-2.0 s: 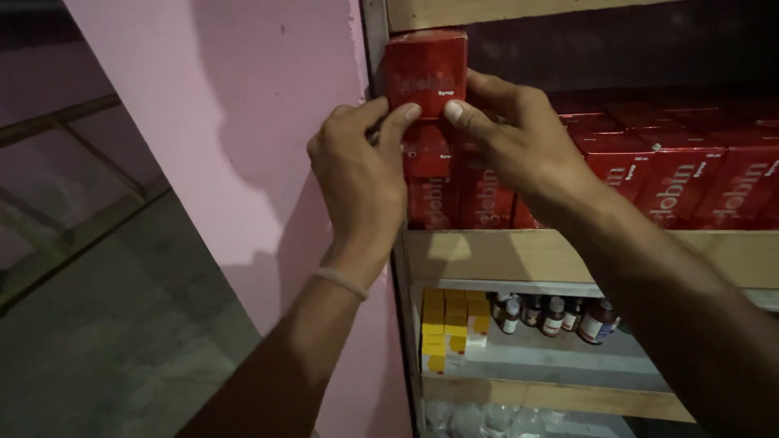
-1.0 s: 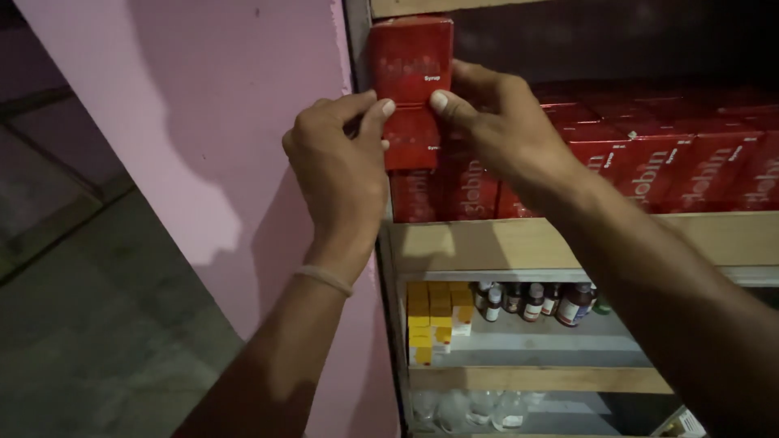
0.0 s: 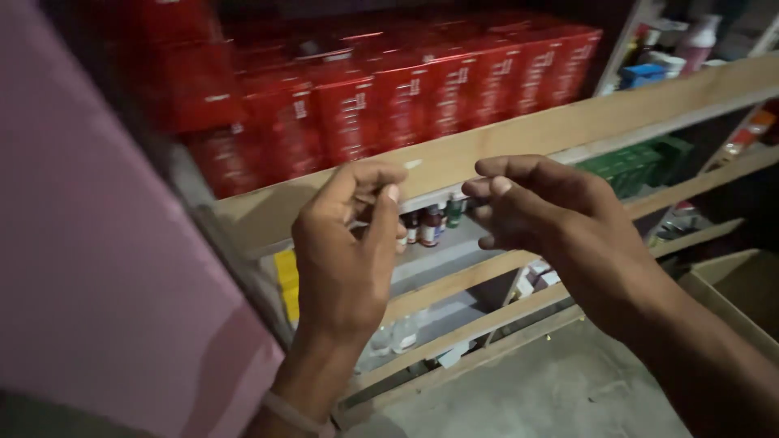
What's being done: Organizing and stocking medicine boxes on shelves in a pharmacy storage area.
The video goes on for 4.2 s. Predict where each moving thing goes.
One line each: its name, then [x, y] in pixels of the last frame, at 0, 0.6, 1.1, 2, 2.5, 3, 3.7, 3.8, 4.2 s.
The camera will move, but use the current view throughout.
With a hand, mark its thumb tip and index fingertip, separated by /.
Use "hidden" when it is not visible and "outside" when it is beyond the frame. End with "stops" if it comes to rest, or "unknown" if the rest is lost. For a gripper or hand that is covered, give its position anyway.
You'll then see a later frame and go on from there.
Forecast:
left hand: [395, 186]/[406, 175] outside outside outside outside outside outside outside outside
right hand: [503, 188]/[487, 173] outside outside outside outside outside outside outside outside

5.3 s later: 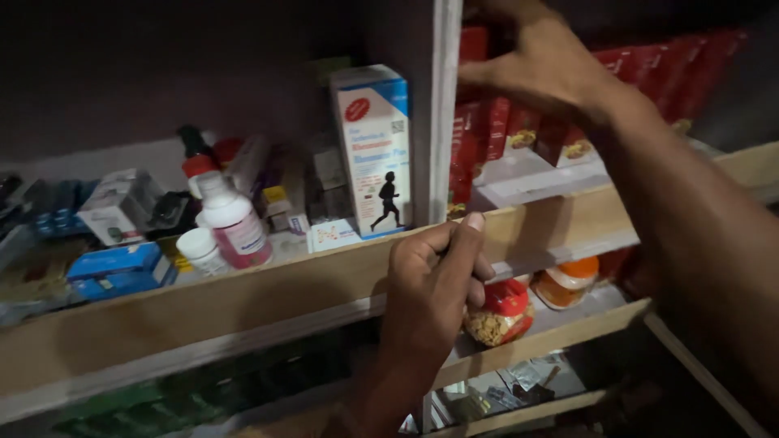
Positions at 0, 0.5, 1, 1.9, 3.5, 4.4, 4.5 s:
red Iglobin syrup box: [475, 46] [542, 49] [651, 151] [454, 180] hidden hidden outside
red Iglobin syrup box: [465, 152] [465, 152] [465, 152] [502, 103] hidden [495, 286] [489, 260]
left hand: [477, 222]/[486, 275] [477, 221]/[481, 267] [642, 282]/[554, 191] [521, 250]/[488, 213] unknown
right hand: [446, 87]/[459, 6] [582, 45]/[592, 38] unknown

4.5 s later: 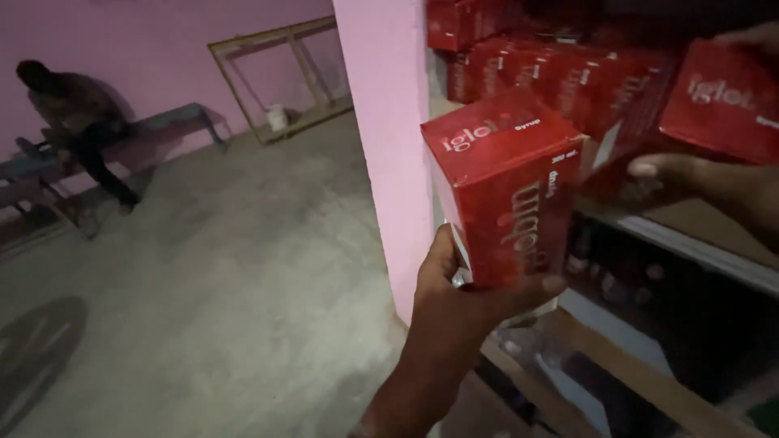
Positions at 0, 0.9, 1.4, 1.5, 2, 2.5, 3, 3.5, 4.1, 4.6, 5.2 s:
red Iglobin syrup box: [505, 197] [212, 246] outside outside outside outside outside outside outside outside outside
red Iglobin syrup box: [694, 116] [309, 150] [60, 110] [62, 82] [82, 84] stops
left hand: [554, 287]/[510, 230] [228, 344]/[250, 273] outside outside outside/[9, 148] [56, 145]/outside [6, 74]/outside [58, 112]/outside [36, 116]/outside [37, 142]/outside outside/[25, 204]
right hand: [637, 175]/[659, 88] [291, 188]/[301, 124] [50, 156]/[25, 83] [49, 125]/[20, 56] outside outside outside outside [28, 47]/outside [34, 112]/outside [60, 168]/[85, 176]

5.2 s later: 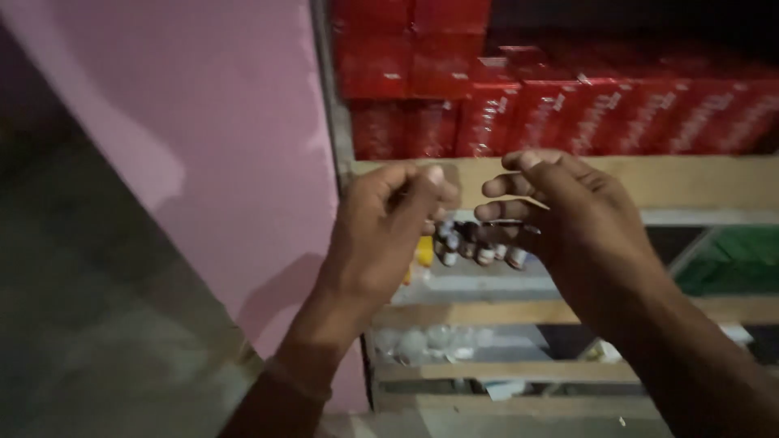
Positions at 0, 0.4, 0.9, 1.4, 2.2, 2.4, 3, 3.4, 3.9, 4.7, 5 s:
left hand: [438, 174]/[453, 200] [643, 187]/[664, 225] outside outside outside outside outside outside outside outside outside
right hand: [525, 162]/[508, 172] outside/[749, 226] outside outside outside outside outside outside outside outside outside

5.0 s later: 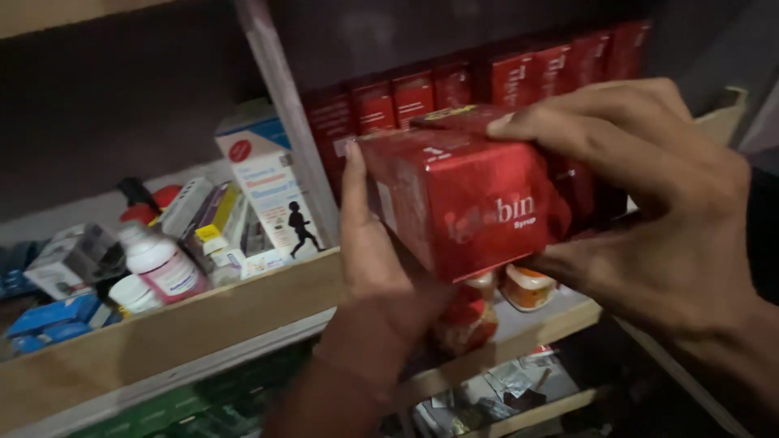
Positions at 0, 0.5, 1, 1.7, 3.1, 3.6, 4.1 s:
red Iglobin syrup box: [456, 201] [431, 319] outside hidden hidden hidden hidden
red Iglobin syrup box: [554, 170] [578, 324] hidden hidden hidden outside outside
left hand: [342, 146]/[437, 130] [324, 239]/[422, 223] outside unknown
right hand: [497, 243]/[511, 121] [586, 344]/[587, 193] unknown

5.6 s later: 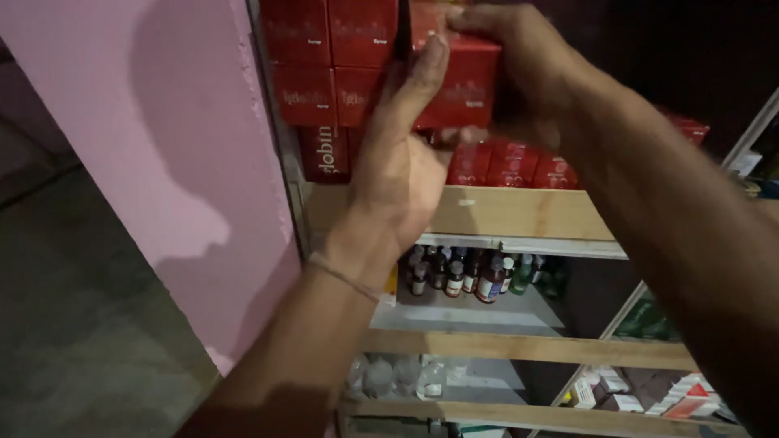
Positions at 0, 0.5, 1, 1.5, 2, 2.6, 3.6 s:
red Iglobin syrup box: [453, 71] [431, 42] [430, 29] [430, 24] [431, 24] hidden hidden
left hand: [433, 45]/[434, 24] [412, 65]/[425, 100] [417, 53]/[420, 85] [408, 60]/[413, 97] [413, 48]/[428, 81] [451, 224]/[467, 241] outside
right hand: [461, 11]/[434, 49] [471, 1]/[439, 24] [455, 13]/[437, 33] [444, 28]/[435, 49] [443, 22]/[431, 39] [539, 220]/[520, 227] outside

